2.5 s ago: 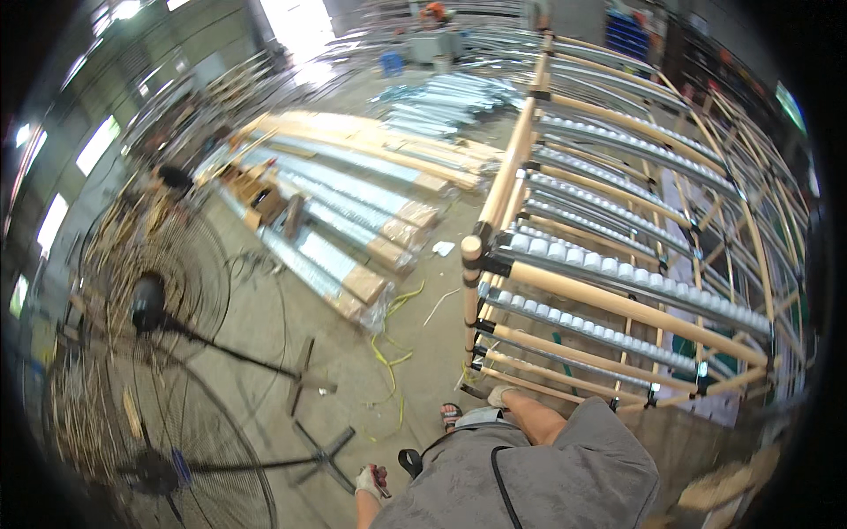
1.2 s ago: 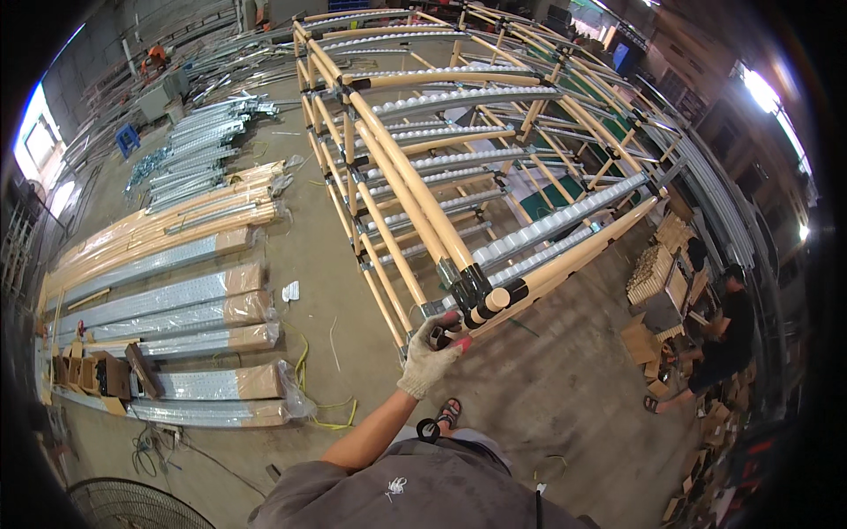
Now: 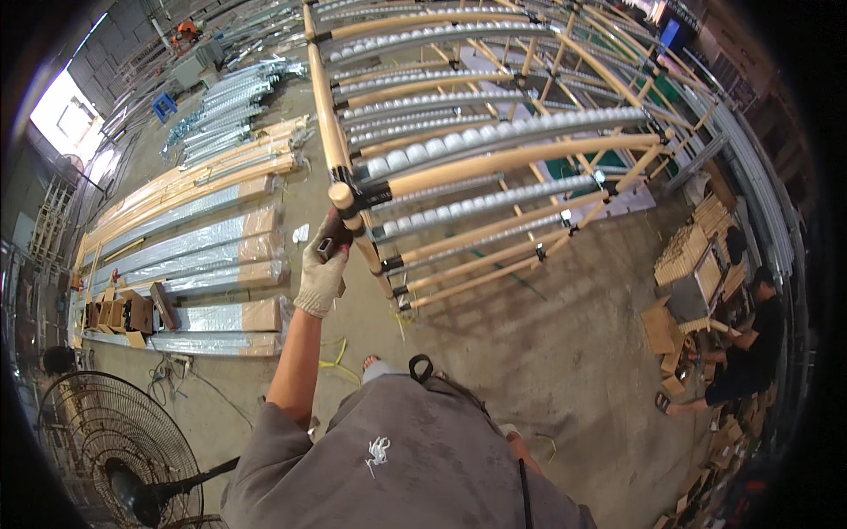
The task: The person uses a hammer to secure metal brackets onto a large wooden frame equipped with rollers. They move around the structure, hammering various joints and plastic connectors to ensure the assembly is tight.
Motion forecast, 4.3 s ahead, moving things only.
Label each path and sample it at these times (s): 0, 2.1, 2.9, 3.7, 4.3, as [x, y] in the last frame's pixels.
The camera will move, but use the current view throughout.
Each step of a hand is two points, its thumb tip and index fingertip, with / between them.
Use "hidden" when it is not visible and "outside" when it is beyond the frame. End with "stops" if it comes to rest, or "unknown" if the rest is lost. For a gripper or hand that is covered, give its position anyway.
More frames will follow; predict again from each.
claw hammer: hidden [578, 395] [632, 352] [708, 266] [693, 268]
short grey metal bar: [327, 234] [526, 276] [598, 243] [630, 229] [655, 218]
small black metal bracket: [327, 247] [523, 277] [597, 243] [630, 229] [654, 218]
left hand: [344, 246]/[337, 211] [543, 269]/[537, 272] [610, 240]/[601, 244] [615, 220]/[609, 221] [655, 215]/[648, 216]
right hand: [495, 426]/[494, 429] [573, 407]/[571, 412] [620, 369]/[615, 373] [710, 274]/[709, 280] [685, 284]/[685, 289]

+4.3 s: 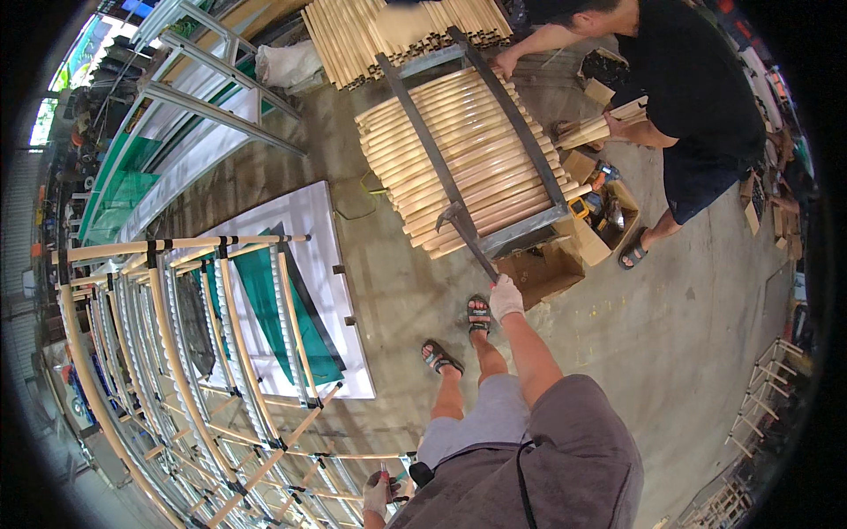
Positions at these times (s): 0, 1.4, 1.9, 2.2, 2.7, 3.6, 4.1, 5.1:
short grey metal bar: [393, 492] [441, 335] [502, 245] [507, 236] hidden hidden hidden hidden
small black metal bracket: [392, 487] [416, 334] [385, 401] [374, 436] [385, 401] hidden hidden hidden
left hand: [384, 474]/[385, 474] [433, 332]/[427, 328] [398, 401]/[393, 396] [386, 435]/[381, 431] [394, 400]/[392, 396] [484, 496]/[485, 493] [562, 413]/[567, 402] [591, 432]/[590, 425]
right hand: [495, 288]/[503, 280] [455, 336]/[453, 330] [525, 243]/[522, 241] [526, 229]/[527, 224] [524, 275]/[531, 268] [333, 331]/[334, 318] [406, 397]/[401, 386] [448, 498]/[447, 492]

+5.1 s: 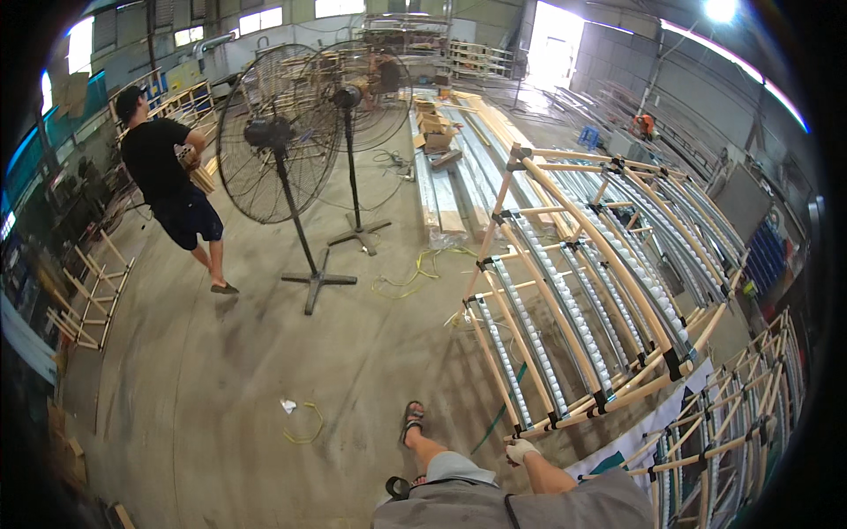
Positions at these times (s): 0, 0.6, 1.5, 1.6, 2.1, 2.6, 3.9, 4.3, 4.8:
left hand: [344, 521]/[346, 526] [318, 393]/[320, 395] [330, 279]/[332, 286] [331, 250]/[332, 254] [348, 306]/[347, 315] [361, 228]/[363, 234] [405, 254]/[407, 265] [399, 232]/[398, 242] [399, 239]/[397, 250]
right hand: [505, 447]/[504, 449] [459, 306]/[460, 308] [463, 294]/[461, 296] [456, 276]/[455, 279] [468, 278]/[469, 282] [459, 221]/[458, 224] [476, 184]/[478, 192] stops

